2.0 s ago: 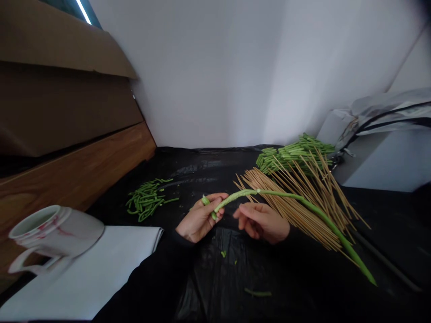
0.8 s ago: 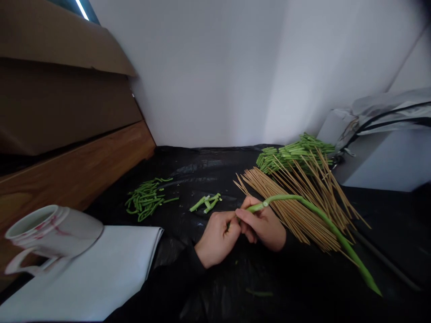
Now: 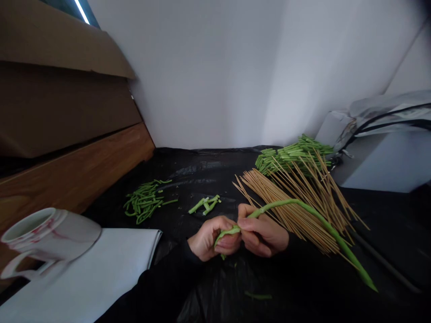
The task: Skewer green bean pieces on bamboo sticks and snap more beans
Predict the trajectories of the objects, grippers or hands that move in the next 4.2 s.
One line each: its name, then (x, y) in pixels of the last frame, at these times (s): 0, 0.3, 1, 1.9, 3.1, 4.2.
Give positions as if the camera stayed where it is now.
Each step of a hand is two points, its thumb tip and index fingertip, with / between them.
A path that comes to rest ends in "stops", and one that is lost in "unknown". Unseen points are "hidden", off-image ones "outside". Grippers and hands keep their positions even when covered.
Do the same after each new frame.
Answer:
long green bean: (302, 205) (317, 215) (310, 215) (314, 214) (315, 240) (302, 242)
short green bean piece: hidden (214, 228) (227, 217) (217, 204) hidden hidden
left hand: (234, 228)/(222, 241) (220, 217)/(206, 241) (244, 218)/(242, 219) (230, 209)/(228, 210) (241, 218)/(242, 222) (234, 219)/(235, 231)
right hand: (239, 221)/(245, 226) (243, 239)/(249, 240) (227, 240)/(231, 235) (240, 210)/(243, 211) (264, 211)/(256, 212) (231, 208)/(237, 213)

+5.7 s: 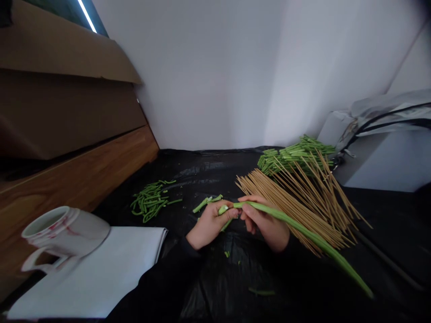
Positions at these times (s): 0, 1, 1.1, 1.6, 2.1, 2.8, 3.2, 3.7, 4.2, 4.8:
long green bean: (303, 230) (277, 191) (272, 191) (265, 196) (267, 202) (269, 188) (267, 191) (274, 192) (263, 200) (262, 196)
short green bean piece: (223, 210) (221, 210) (222, 211) (229, 218) (228, 217) (231, 219) (228, 219) (230, 219) (229, 218) (218, 204)
left hand: (242, 210)/(240, 218) (240, 210)/(233, 219) (241, 212)/(235, 223) (249, 226)/(245, 230) (246, 221)/(247, 228) (246, 223)/(245, 233) (236, 226)/(241, 237) (249, 220)/(246, 230) (244, 221)/(245, 233) (222, 200)/(225, 193)
right hand: (243, 205)/(240, 201) (253, 196)/(253, 205) (247, 202)/(250, 210) (240, 209)/(245, 215) (247, 204)/(250, 214) (238, 214)/(243, 218) (236, 220)/(241, 223) (241, 211)/(244, 216) (249, 208)/(255, 224) (235, 217)/(239, 224)

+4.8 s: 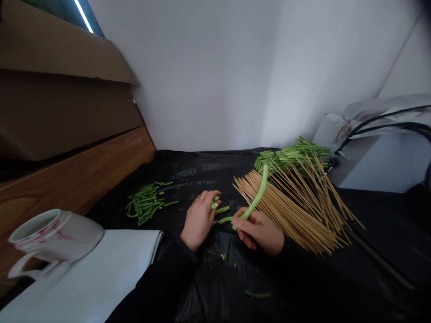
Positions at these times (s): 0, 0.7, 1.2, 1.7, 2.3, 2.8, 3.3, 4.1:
long green bean: (258, 197) (236, 197) (241, 218) (243, 216) (250, 204) (251, 204) (256, 206) (244, 200)
left hand: (219, 202)/(222, 195) (239, 213)/(241, 220) (241, 221)/(241, 233) (247, 223)/(246, 231) (234, 207)/(233, 216) (227, 200)/(228, 212) (211, 193)/(214, 202) (226, 203)/(227, 209)
right hand: (231, 219)/(235, 225) (229, 227)/(236, 232) (238, 212)/(238, 218) (238, 211)/(239, 215) (244, 203)/(242, 204) (244, 202)/(247, 208) (249, 204)/(254, 210) (253, 195)/(254, 194)

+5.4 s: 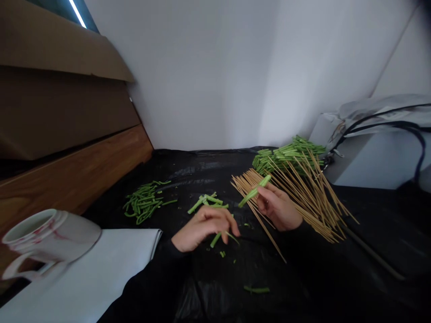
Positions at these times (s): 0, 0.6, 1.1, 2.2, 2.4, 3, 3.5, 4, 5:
long green bean: (255, 191) (242, 208) (243, 209) (233, 221) (232, 221) (234, 215) (233, 211) (235, 211) (237, 220)
left hand: (231, 222)/(231, 239) (243, 225)/(241, 225) (238, 218)/(238, 220) (229, 223)/(230, 225) (229, 224)/(227, 231) (236, 219)/(235, 220) (234, 214)/(234, 219) (235, 214)/(232, 208) (231, 208)/(228, 212)
right hand: (256, 187)/(254, 190) (240, 212)/(238, 207) (241, 207)/(243, 205) (235, 220)/(238, 226) (235, 223)/(236, 230) (237, 217)/(240, 223) (238, 213)/(238, 223) (237, 211)/(236, 214) (233, 214)/(234, 222)

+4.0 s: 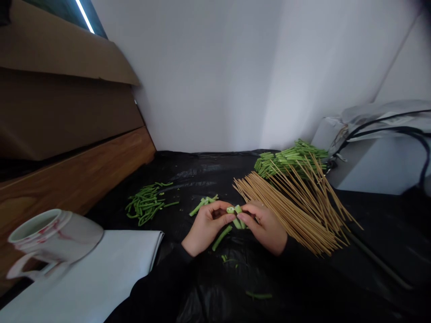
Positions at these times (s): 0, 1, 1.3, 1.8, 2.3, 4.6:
long green bean: (238, 214) (240, 223) (247, 211) (259, 198) (230, 204) hidden
short green bean piece: hidden (216, 211) (226, 221) (228, 232) (219, 211) hidden
left hand: (238, 217)/(235, 211) (234, 211)/(230, 215) (240, 222)/(237, 227) (248, 250)/(251, 236) (234, 211)/(235, 208) unknown
right hand: (240, 214)/(238, 217) (236, 217)/(236, 225) (246, 204)/(245, 212) (261, 191)/(255, 191) (240, 215)/(238, 212) (260, 271)/(250, 263)

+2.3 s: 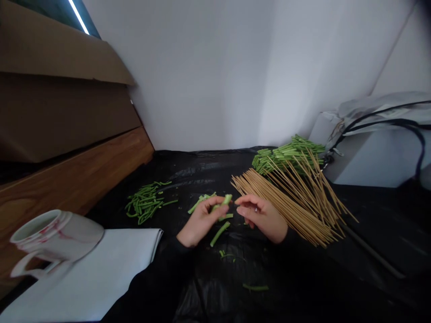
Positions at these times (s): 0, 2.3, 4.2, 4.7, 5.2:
right hand: (236, 211)/(235, 208) (256, 265)/(247, 257) outside outside outside

